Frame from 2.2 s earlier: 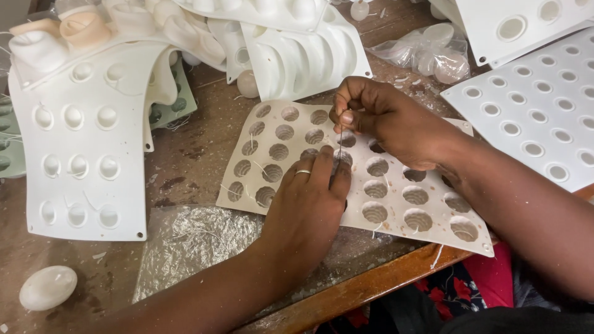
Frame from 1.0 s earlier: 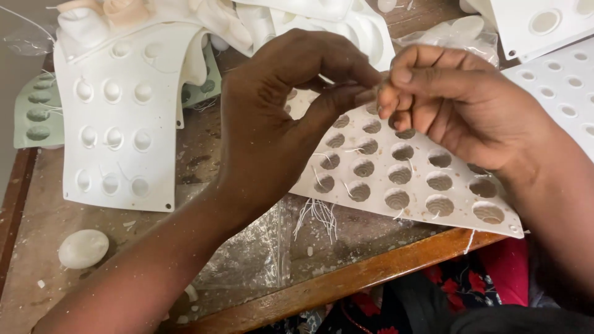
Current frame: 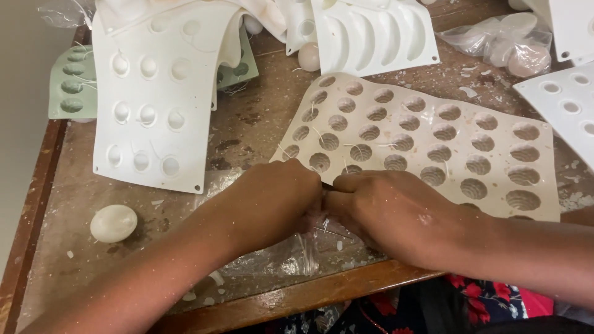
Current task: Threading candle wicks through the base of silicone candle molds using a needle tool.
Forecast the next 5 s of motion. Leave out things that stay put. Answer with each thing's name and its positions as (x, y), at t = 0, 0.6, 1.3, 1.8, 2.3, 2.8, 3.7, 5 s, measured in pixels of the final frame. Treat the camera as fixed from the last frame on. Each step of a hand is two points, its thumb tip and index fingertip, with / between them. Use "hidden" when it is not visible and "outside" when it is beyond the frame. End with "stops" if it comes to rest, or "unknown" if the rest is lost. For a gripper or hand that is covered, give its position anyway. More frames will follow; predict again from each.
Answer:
long metal needle: (323, 212) (324, 189) (323, 128) (301, 107) (343, 102) (378, 118) (381, 152) (377, 151)
bunch of white cut wicks: (352, 203) (362, 200) (353, 193) (343, 213) stops
single white wick: hidden hidden hidden (346, 141) (384, 104) (390, 120) (394, 108) (389, 114)
left hand: (300, 224)/(297, 225) (307, 175)/(300, 180) (340, 151)/(336, 156) (334, 129)/(330, 137) (358, 124)/(372, 134) (371, 120)/(369, 100) (396, 134)/(398, 131) (386, 119)/(383, 107)
right hand: (359, 220)/(347, 216) (363, 182)/(360, 184) (357, 165)/(354, 171) (364, 155)/(374, 140) (396, 111)/(393, 105) (399, 121)/(393, 120) (405, 110)/(397, 106) (395, 123)/(387, 122)

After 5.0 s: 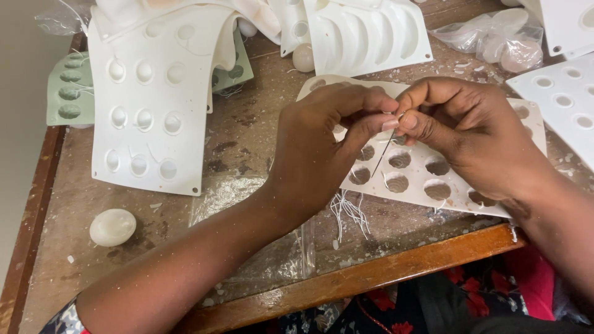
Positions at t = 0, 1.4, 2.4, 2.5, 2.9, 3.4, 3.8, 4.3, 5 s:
beige silicone mold with pinecone cavities: (408, 145) (408, 145) (408, 145) (408, 145) (408, 145) (408, 145) (417, 146) (426, 140) (430, 139)
long metal needle: (384, 151) (369, 171) (370, 172) (371, 173) (367, 171) (382, 163) (581, 106) (552, 116) hidden
single white wick: (394, 116) (396, 127) (393, 125) (394, 126) (388, 122) (377, 133) (571, 157) (559, 166) (502, 197)
left hand: (393, 120)/(390, 108) (384, 125)/(379, 123) (385, 129)/(379, 124) (384, 130)/(378, 126) (379, 125)/(378, 123) (367, 118)/(372, 125) (443, 212)/(445, 152) (401, 238)/(429, 127) (494, 107)/(463, 103)
right hand: (400, 124)/(392, 123) (388, 141)/(375, 140) (386, 138)/(378, 144) (386, 139)/(377, 141) (384, 142)/(383, 134) (399, 125)/(387, 134) (576, 130)/(572, 134) (556, 148)/(540, 145) (520, 186)/(504, 187)

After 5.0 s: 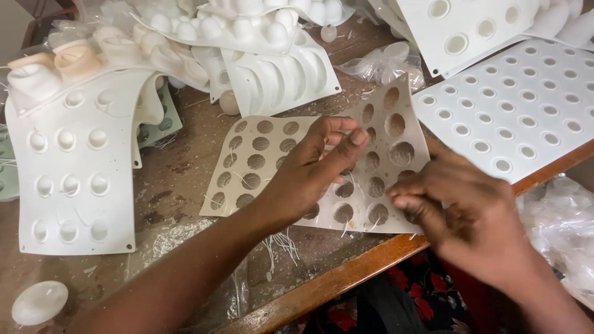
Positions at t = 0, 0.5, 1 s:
beige silicone mold with pinecone cavities: (327, 169) (309, 171) (312, 171)
single white wick: (395, 208) (331, 253) hidden
left hand: (362, 138)/(356, 131) (367, 144)/(351, 116) (350, 141)/(345, 110)
right hand: (413, 195)/(402, 197) (358, 244)/(355, 246) (456, 147)/(430, 141)

